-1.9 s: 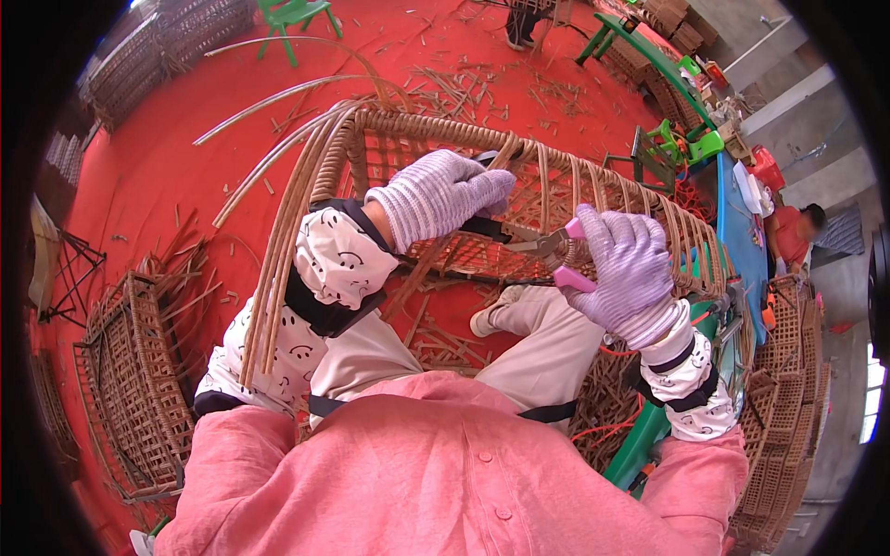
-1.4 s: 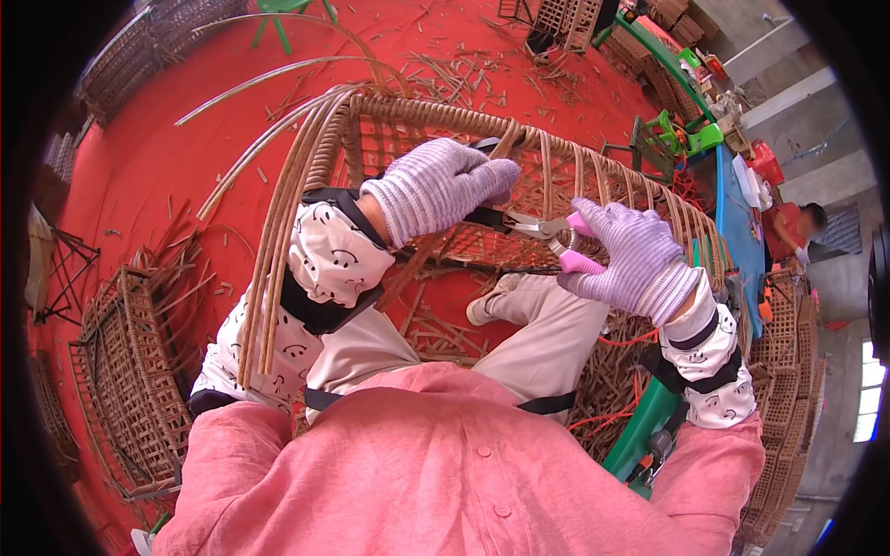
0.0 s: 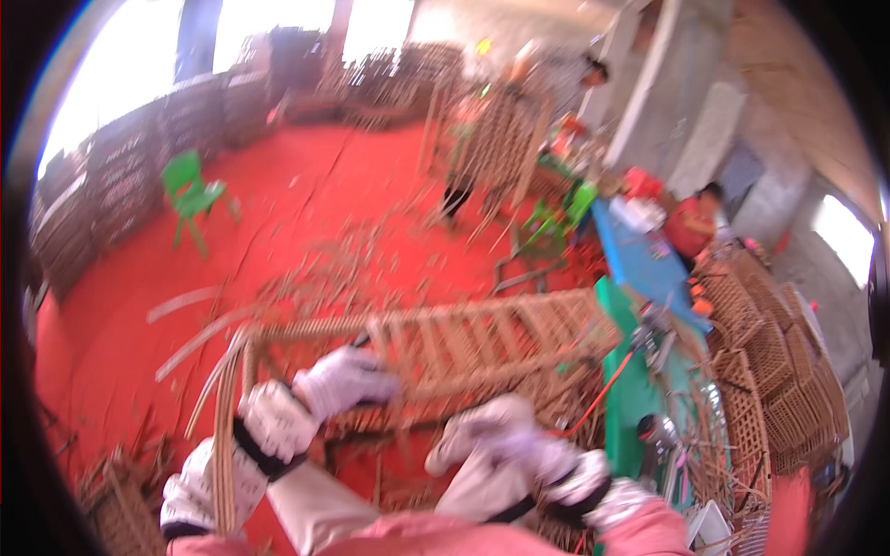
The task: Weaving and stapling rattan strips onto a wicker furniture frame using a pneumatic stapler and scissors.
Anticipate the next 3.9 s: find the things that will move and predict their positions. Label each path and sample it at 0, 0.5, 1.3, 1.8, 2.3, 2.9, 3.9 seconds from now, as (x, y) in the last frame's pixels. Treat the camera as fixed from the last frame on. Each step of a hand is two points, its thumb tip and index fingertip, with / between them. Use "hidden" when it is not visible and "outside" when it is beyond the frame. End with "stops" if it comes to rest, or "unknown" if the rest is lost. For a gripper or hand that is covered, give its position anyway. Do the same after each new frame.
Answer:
wicker furniture frame: (431, 361) (455, 350) (434, 361) (407, 379) (404, 384) (400, 364) (393, 394)
pair of rattan strips: (389, 375) (384, 375) (374, 395) (391, 405) (393, 383) (365, 356) (381, 343)
left hand: (388, 395)/(392, 386) (360, 336)/(345, 312) (357, 391)/(349, 389) (366, 372)/(356, 372) (376, 384)/(366, 406) (378, 376)/(373, 379) (385, 373)/(384, 368)
right hand: (482, 459)/(470, 440) (382, 429)/(370, 440) (369, 447)/(358, 465) (394, 447)/(383, 473) (375, 412)/(375, 419) (402, 391)/(402, 394) (374, 343)/(379, 348)

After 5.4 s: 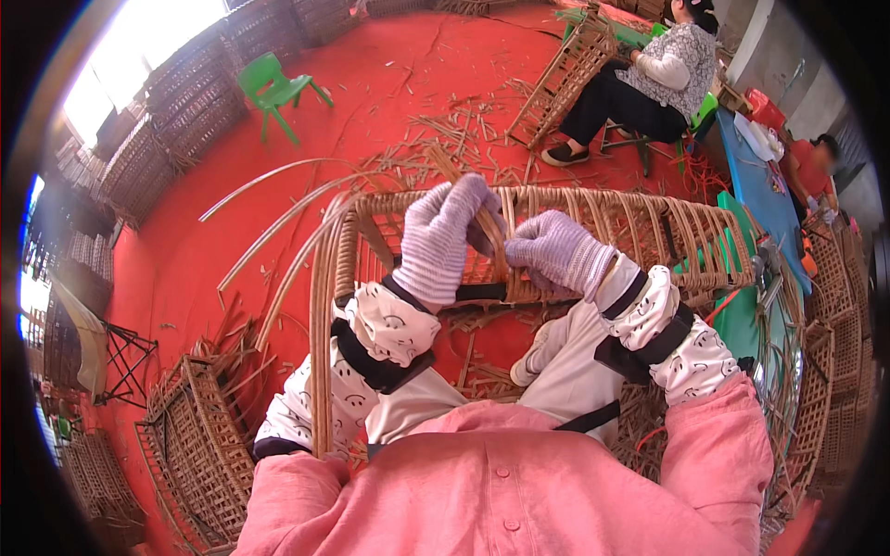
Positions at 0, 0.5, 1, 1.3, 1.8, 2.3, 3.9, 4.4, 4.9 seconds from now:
wicker furniture frame: (535, 239) (546, 247) (523, 253) (523, 245) (529, 241) (530, 244) (526, 241) (524, 253) (536, 247)
pair of rattan strips: (480, 215) (495, 207) (507, 339) (509, 286) (512, 281) (476, 257) (492, 283) (490, 290) (512, 288)
left hand: (471, 179)/(492, 203) (495, 171)/(509, 199) (494, 362)/(503, 346) (504, 356)/(502, 330) (506, 273)/(487, 260) (438, 204)/(446, 208) (492, 265)/(455, 267) (468, 309)/(470, 280) (494, 304)/(495, 284)
right hand: (501, 249)/(516, 269) (510, 264)/(519, 273) (510, 303)/(517, 271) (498, 301)/(506, 264) (498, 297)/(513, 259) (499, 302)/(512, 264) (480, 302)/(509, 277) (479, 303)/(510, 282) (501, 309)/(524, 283)

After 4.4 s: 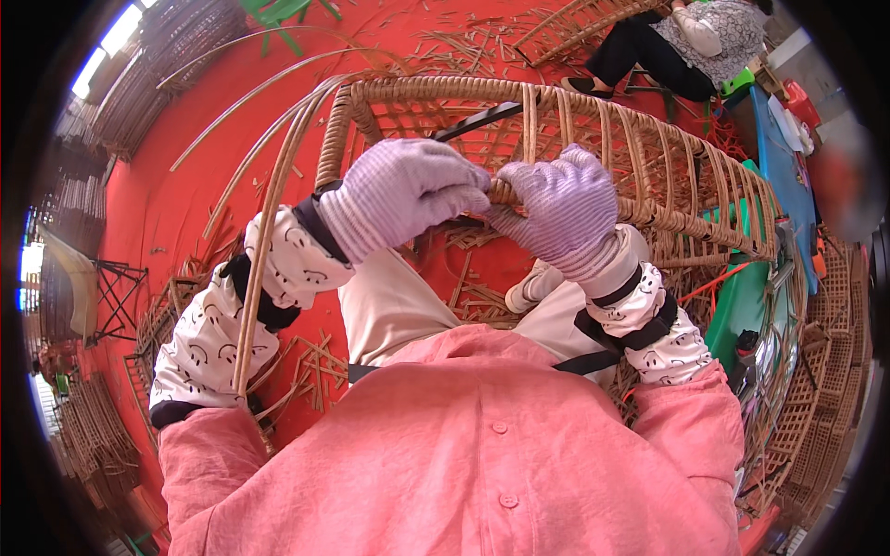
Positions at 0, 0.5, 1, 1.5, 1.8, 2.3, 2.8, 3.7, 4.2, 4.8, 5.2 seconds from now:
wicker furniture frame: (542, 156) (553, 155) (608, 142) (562, 158) (531, 150) (518, 140) (506, 138) (555, 152) (596, 166) (587, 158) (556, 155)
pink-handled scissors: hidden hidden hidden hidden hidden hidden hidden hidden (754, 424) (756, 413) (683, 213)
gray pneumatic stapler: (748, 354) hidden hidden hidden hidden (659, 182) (520, 159) (771, 272) (772, 356) (756, 356) (756, 356)
pair of rattan strips: (499, 192) (527, 192) (514, 160) (499, 145) (516, 165) (541, 191) hidden hidden (525, 178) (536, 178) (544, 178)
left hand: (472, 210)/(477, 177) (502, 209)/(505, 188) (470, 168)/(472, 149) (462, 149)/(467, 130) (497, 193)/(495, 166) (523, 213)/(505, 200) (530, 216)/(505, 207) (518, 220)/(503, 181) (491, 176)/(476, 163) (501, 148)/(480, 172) (529, 150)/(499, 179)
right hand: (484, 206)/(523, 187) (510, 215)/(540, 190) (582, 191)/(605, 160) (713, 375)/(747, 383) (756, 359)/(757, 354) (734, 326)/(722, 288) (704, 310)/(694, 265) (745, 350)/(745, 330) (740, 356)/(748, 367) (750, 410)/(746, 417) (689, 245)/(706, 200)

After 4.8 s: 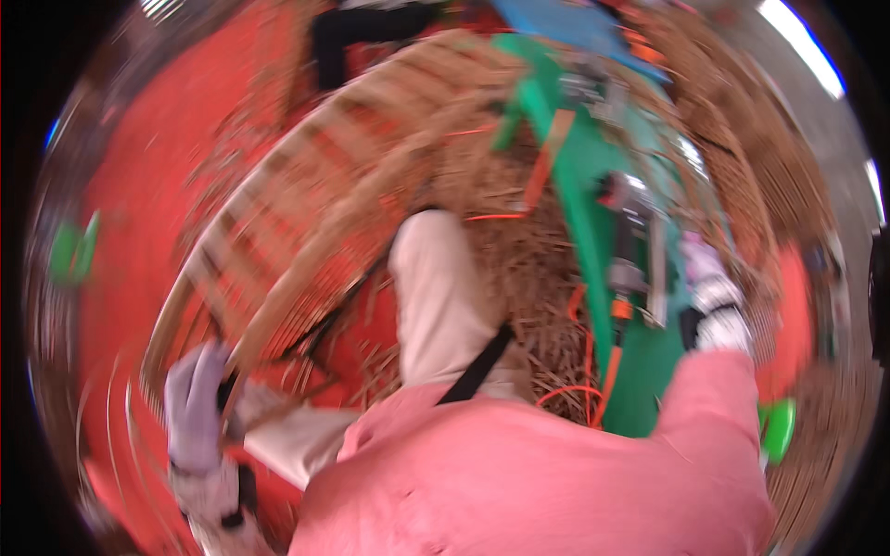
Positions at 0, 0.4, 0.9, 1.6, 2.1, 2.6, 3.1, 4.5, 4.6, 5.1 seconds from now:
wicker furniture frame: (313, 222) (289, 248) (287, 249) (294, 241) (294, 241) (295, 235) (296, 239) (285, 247) (287, 244) (279, 249)
pink-handled scissors: (688, 243) (338, 274) (236, 363) (660, 208) (633, 175) hidden hidden hidden hidden hidden
pair of rattan strips: hidden hidden hidden (73, 312) (129, 269) (281, 373) (256, 375) (280, 373) (293, 400) (202, 327)
left hand: (211, 353)/(224, 372) (222, 336)/(242, 356) (235, 337)/(251, 347) (137, 326)/(124, 308) (160, 280)/(156, 297) (211, 325)/(207, 318) (187, 294)/(178, 283) (257, 385)/(244, 368) (260, 386)/(250, 368) (232, 373)/(224, 355)
right hand: (680, 244)/(683, 251) (410, 249)/(380, 194) (297, 329)/(259, 285) (659, 223)/(672, 213) (629, 183)/(639, 156) (245, 346)/(289, 398) (250, 422)/(288, 448) (278, 362)/(294, 383) (267, 373)/(291, 406) (212, 310)/(230, 300)

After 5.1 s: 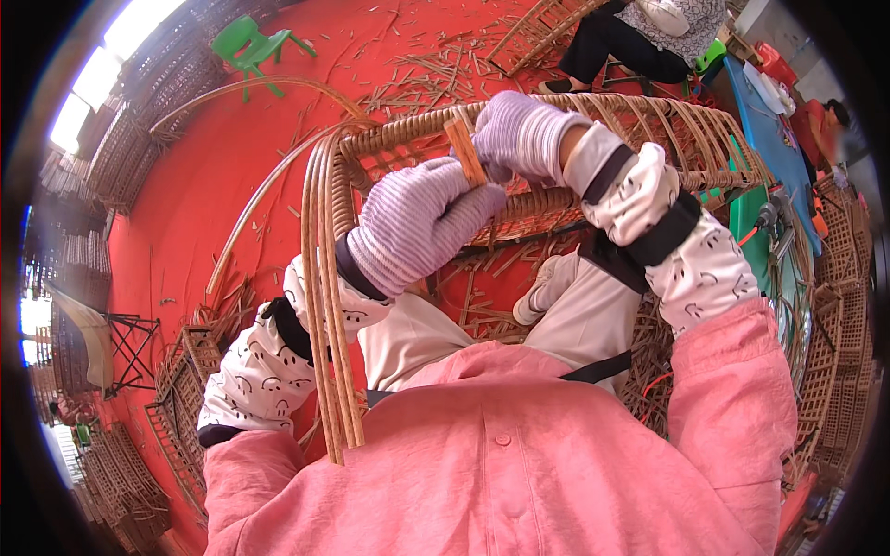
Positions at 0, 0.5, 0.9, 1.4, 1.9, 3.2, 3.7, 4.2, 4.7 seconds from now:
wicker furniture frame: (542, 160) (541, 159) (535, 165) (563, 161) (562, 160) (475, 115) (470, 112) (512, 151) (536, 156)
pair of rattan strips: (467, 153) (431, 132) (498, 293) (471, 187) (470, 159) (439, 120) (436, 101) (485, 156) (482, 198)
left hand: (497, 205)/(491, 187) (472, 178)/(479, 172) (474, 293)/(490, 273) (459, 201)/(438, 195) (468, 183)/(452, 189) (495, 383)/(481, 383) (474, 375)/(463, 374) (468, 348)/(464, 345) (470, 349)/(476, 339)
right hand: (470, 151)/(489, 158) (490, 176)/(503, 172) (496, 232)/(480, 194) (485, 235)/(501, 209) (478, 235)/(492, 208) (449, 113)/(425, 88) (444, 92)/(424, 73) (486, 147)/(447, 126) (495, 186)/(451, 161)

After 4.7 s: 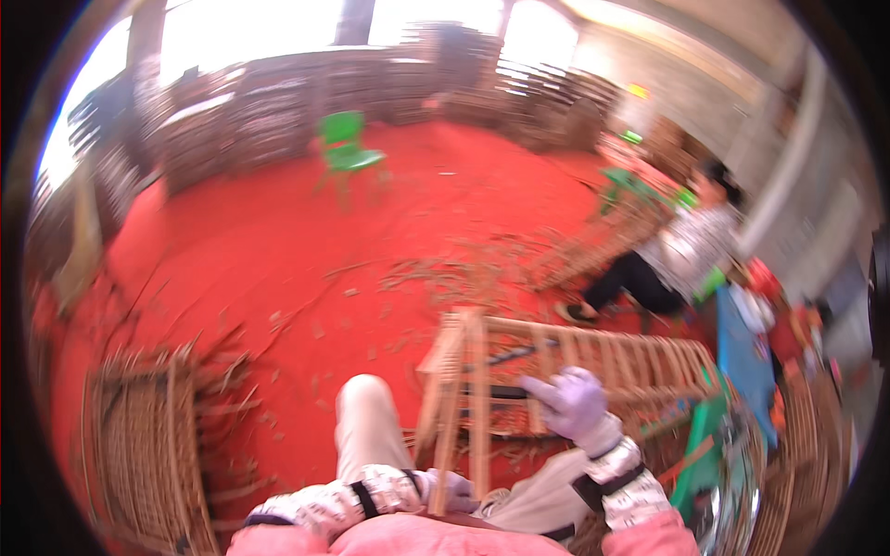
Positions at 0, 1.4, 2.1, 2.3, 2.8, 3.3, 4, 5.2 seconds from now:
pair of rattan strips: (535, 410) (529, 402) (530, 402) (528, 402) (529, 402) (532, 406) (521, 417) (546, 395)
left hand: (475, 509)/(476, 504) (522, 440)/(531, 429) (518, 378)/(501, 376) (506, 384)/(497, 377) (515, 387)/(517, 382) (505, 417)/(538, 382) (516, 405)/(529, 389) (550, 369)/(548, 376)
right hand: (544, 404)/(527, 381) (532, 412)/(530, 389) (518, 414)/(534, 398) (518, 415)/(532, 396) (514, 420)/(533, 395) (524, 419)/(543, 387) (533, 417)/(541, 391) (543, 404)/(553, 403)

